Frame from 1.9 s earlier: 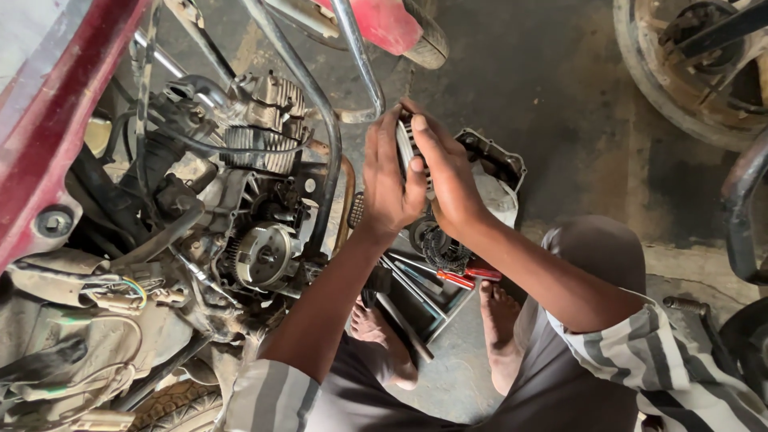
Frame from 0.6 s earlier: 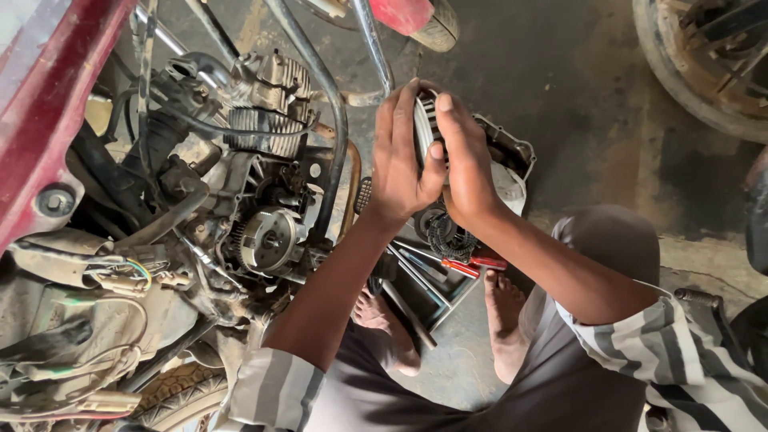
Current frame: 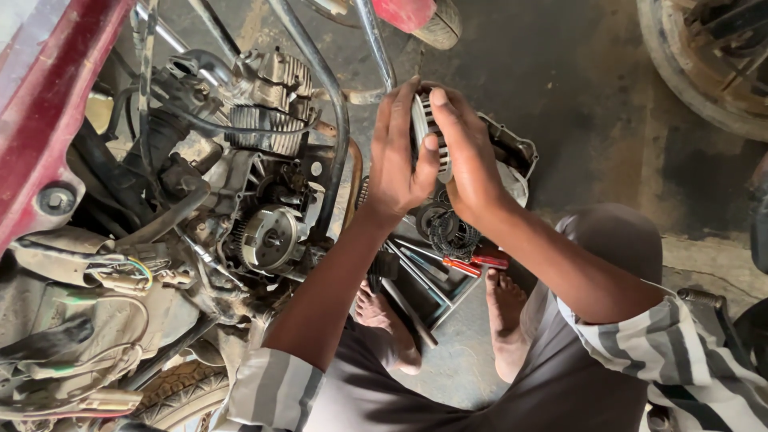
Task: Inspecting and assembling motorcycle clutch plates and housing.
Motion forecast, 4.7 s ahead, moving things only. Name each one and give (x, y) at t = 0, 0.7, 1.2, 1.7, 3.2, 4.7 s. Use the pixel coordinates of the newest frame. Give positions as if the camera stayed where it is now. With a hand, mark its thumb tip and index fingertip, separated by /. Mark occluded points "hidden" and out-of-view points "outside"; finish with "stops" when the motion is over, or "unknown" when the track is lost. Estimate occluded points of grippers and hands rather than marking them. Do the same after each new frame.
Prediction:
silver clutch pressure plate: (419, 127) (424, 131) (426, 132) (421, 132) (429, 136) (423, 159)
splined metal clutch hub: (436, 131) (440, 137) (440, 136) (441, 136) (444, 129) (442, 157)
left hand: (433, 135)/(409, 78) (439, 137)/(416, 83) (440, 138)/(418, 84) (433, 134)/(419, 82) (446, 144)/(415, 86) (436, 162)/(418, 108)
right hand: (440, 100)/(419, 93) (439, 106)/(424, 94) (444, 109)/(429, 97) (449, 104)/(430, 95) (456, 96)/(430, 111) (454, 130)/(433, 119)

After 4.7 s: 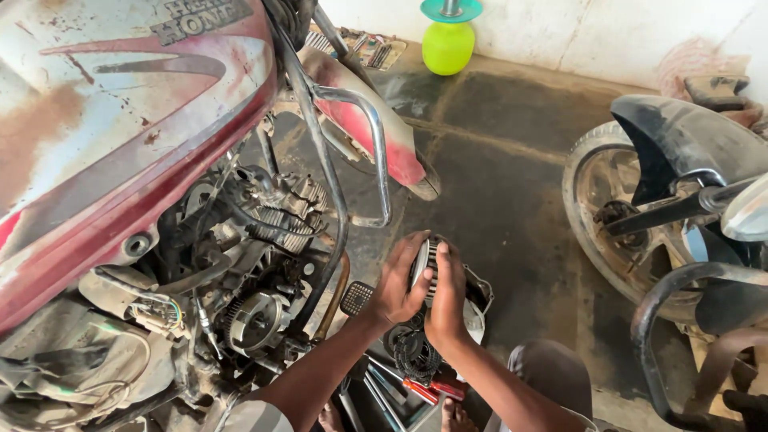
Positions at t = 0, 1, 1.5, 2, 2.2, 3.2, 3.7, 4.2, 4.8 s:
left hand: (429, 271)/(423, 230) (426, 267)/(417, 228) (419, 261)/(414, 228) (416, 258)/(411, 227) (414, 256)/(411, 226) (414, 253)/(412, 227) (423, 265)/(410, 227) (425, 262)/(415, 229) (432, 272)/(422, 228)

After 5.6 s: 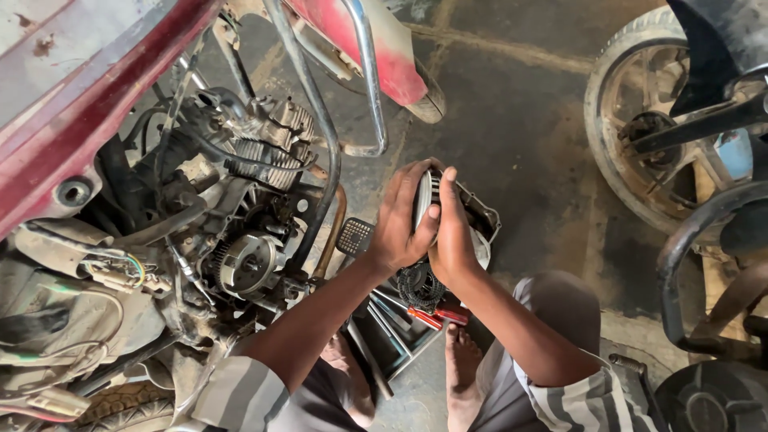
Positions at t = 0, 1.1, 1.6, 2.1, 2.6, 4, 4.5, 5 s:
silver clutch pressure plate: (424, 203) (430, 200) (430, 198) (433, 195) (436, 193) (445, 201) (441, 199) (439, 197)
splined metal clutch hub: (437, 199) (442, 198) (439, 195) (442, 191) (450, 190) (462, 200) stops
left hand: (438, 209)/(425, 160) (444, 208)/(433, 157) (440, 204)/(427, 157) (443, 204)/(430, 153) (450, 203)/(428, 151) (461, 246)/(451, 157) (456, 226)/(445, 155) (457, 218)/(445, 153)
right hand: (454, 177)/(420, 171) (463, 174)/(433, 162) (458, 174)/(431, 160) (461, 172)/(433, 152) (466, 168)/(428, 149) (467, 149)/(432, 160) (463, 152)/(434, 160) (463, 148)/(440, 158)

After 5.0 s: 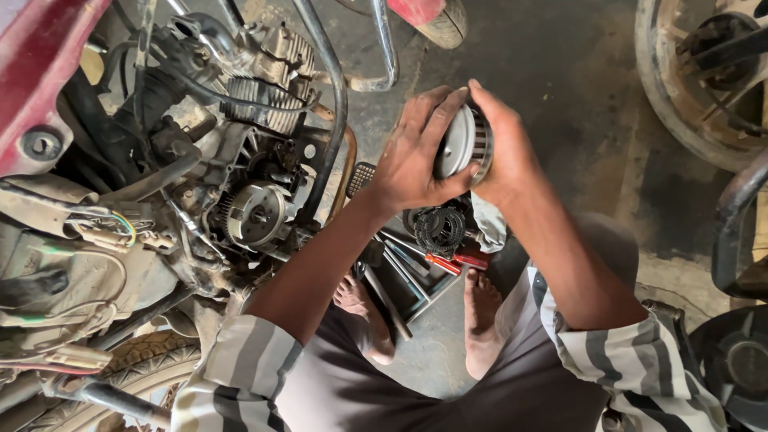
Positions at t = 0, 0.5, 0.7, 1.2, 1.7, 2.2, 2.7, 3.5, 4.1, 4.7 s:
silver clutch pressure plate: (454, 143) (453, 147) (451, 143) (454, 142) (454, 141) (455, 138) (457, 140) (456, 142) (444, 134) (440, 135)
left hand: (475, 166)/(459, 88) (470, 169)/(462, 93) (470, 163)/(459, 89) (477, 161)/(456, 84) (480, 162)/(454, 84) (484, 157)/(452, 77) (486, 158)/(456, 78) (481, 159)/(458, 82) (464, 141)/(442, 78) (461, 140)/(442, 78)
right hand: (482, 81)/(453, 96) (477, 85)/(444, 109) (485, 83)/(444, 106) (497, 84)/(442, 104) (498, 89)/(445, 101) (507, 87)/(456, 98) (512, 90)/(460, 100) (503, 85)/(465, 97) (502, 90)/(472, 85) (491, 96)/(465, 91)

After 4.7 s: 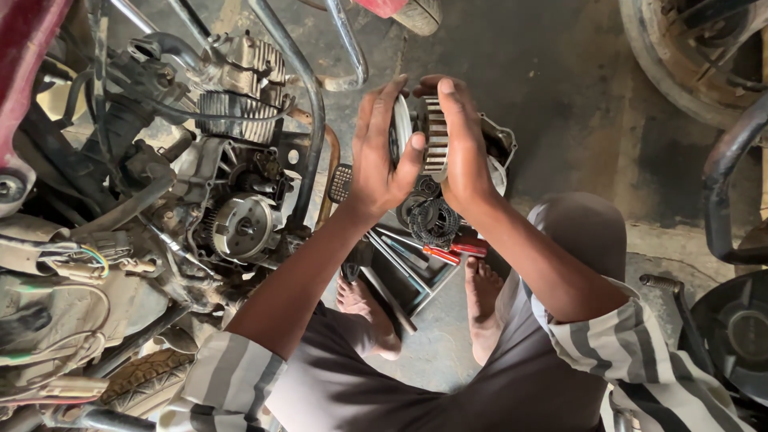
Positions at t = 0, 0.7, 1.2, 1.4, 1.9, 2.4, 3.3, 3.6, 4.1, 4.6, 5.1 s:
silver clutch pressure plate: (402, 133) (415, 140) (418, 144) (423, 150) (424, 152) (416, 139) (425, 152) (426, 155) (423, 144) (427, 141) (430, 142)
splined metal clutch hub: (436, 136) (441, 144) (447, 144) (450, 149) (452, 151) (445, 144) (448, 149) (449, 153) (444, 145) (442, 150) (446, 152)
left hand: (423, 136)/(397, 76) (435, 149)/(414, 79) (443, 161)/(422, 85) (446, 172)/(430, 94) (444, 173)/(434, 95) (436, 142)/(412, 81) (447, 177)/(435, 93) (450, 182)/(441, 99) (444, 165)/(429, 82) (438, 151)/(429, 86) (438, 154)/(435, 86)
right hand: (451, 88)/(427, 85) (454, 86)/(427, 97) (457, 83)/(426, 101) (458, 85)/(426, 100) (454, 86)/(425, 103) (456, 84)/(426, 99) (457, 83)/(429, 99) (453, 83)/(425, 102) stops

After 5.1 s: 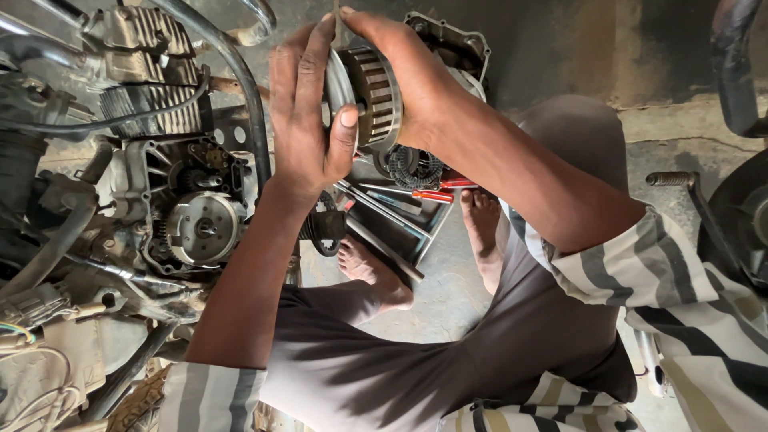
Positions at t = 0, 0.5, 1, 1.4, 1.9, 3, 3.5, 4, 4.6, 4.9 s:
silver clutch pressure plate: (340, 96) (335, 90) (334, 89) (341, 102) (360, 94) (279, 86) (288, 88) (299, 86) (304, 82) (307, 78)
splined metal clutch hub: (374, 98) (371, 92) (370, 90) (368, 99) (381, 88) (306, 90) (314, 91) (321, 90) (322, 79) (320, 77)
left hand: (352, 109)/(323, 21) (347, 104)/(317, 18) (348, 97)/(314, 22) (358, 94)/(331, 15) (412, 128)/(336, 26) (277, 59)/(271, 11) (288, 61)/(275, 13) (302, 70)/(287, 8) (350, 111)/(310, 10) (280, 71)/(289, 26)
right hand: (353, 10)/(326, 46) (353, 3)/(335, 43) outside/(331, 43) (343, 18)/(324, 58) (352, 9)/(336, 41) (309, 74)/(295, 43) (316, 68)/(306, 64) (327, 53)/(308, 65) (335, 34)/(315, 62) (342, 35)/(329, 61)

